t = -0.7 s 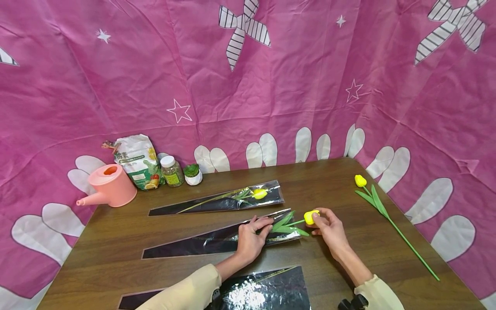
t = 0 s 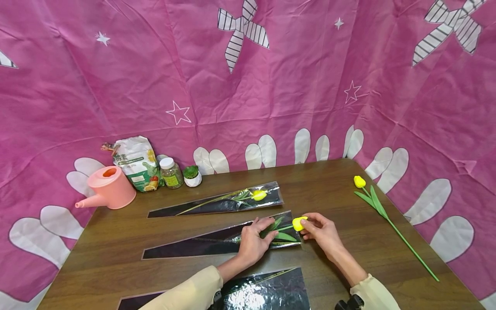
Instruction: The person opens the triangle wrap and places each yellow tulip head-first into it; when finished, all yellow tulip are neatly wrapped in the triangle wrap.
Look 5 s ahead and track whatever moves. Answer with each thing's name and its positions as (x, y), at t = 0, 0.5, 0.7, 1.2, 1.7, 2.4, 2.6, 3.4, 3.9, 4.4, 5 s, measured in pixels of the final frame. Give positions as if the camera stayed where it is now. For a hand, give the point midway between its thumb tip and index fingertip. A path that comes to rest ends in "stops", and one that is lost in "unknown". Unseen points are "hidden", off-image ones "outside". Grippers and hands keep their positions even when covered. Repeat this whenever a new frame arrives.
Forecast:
yellow tulip with green stem: (258, 232) (251, 234) (249, 235) (241, 237) (238, 238) (236, 238) (234, 234) stops
left hand: (274, 228) (275, 227) (275, 226) (275, 227) (276, 227) (273, 226) (273, 226) (272, 223) (282, 272) (291, 287) (291, 285)
right hand: (299, 220) (296, 222) (294, 223) (290, 220) (288, 219) (288, 217) (297, 217) (316, 228) (320, 230) (316, 232) (315, 237)

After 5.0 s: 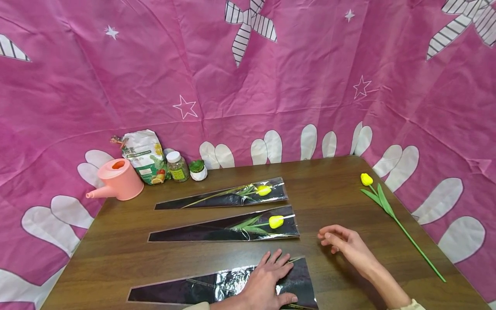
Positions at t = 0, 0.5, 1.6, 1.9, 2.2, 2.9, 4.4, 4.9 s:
left hand: (294, 281) (293, 275) (294, 270) (295, 270) (294, 270) stops
right hand: (320, 234) (318, 244) (305, 262) stops

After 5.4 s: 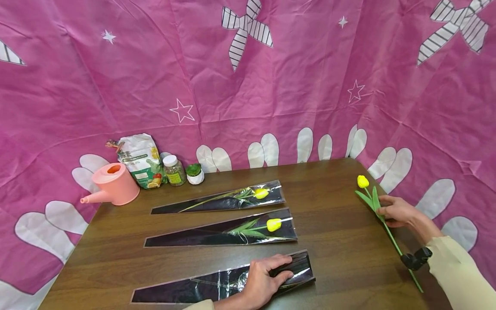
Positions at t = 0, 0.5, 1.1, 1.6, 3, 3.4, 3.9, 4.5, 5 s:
yellow tulip with green stem: (381, 217) (376, 218) (374, 214) (370, 218) (348, 239) (342, 243) (338, 247) (327, 256) (316, 261)
right hand: (377, 205) (372, 204) (380, 202) (381, 207) (357, 231) (355, 234) (356, 237) (346, 249) (335, 253)

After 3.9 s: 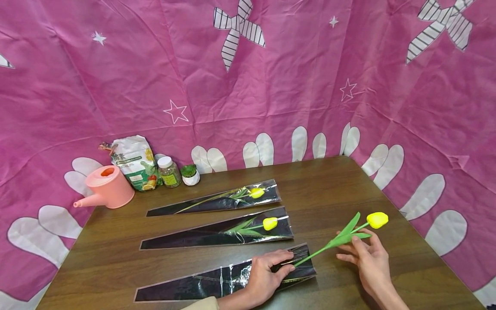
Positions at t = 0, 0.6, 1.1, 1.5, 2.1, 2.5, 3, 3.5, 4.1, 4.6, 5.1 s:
yellow tulip with green stem: (332, 244) (322, 252) (311, 258) (303, 260) (300, 262) (297, 264) (296, 264) (295, 264) (289, 266) (282, 269) (272, 272)
right hand: (350, 233) (340, 245) (330, 249) (327, 250) (332, 251) (329, 252) (345, 247) (340, 244) (337, 246) (330, 249) (321, 255)

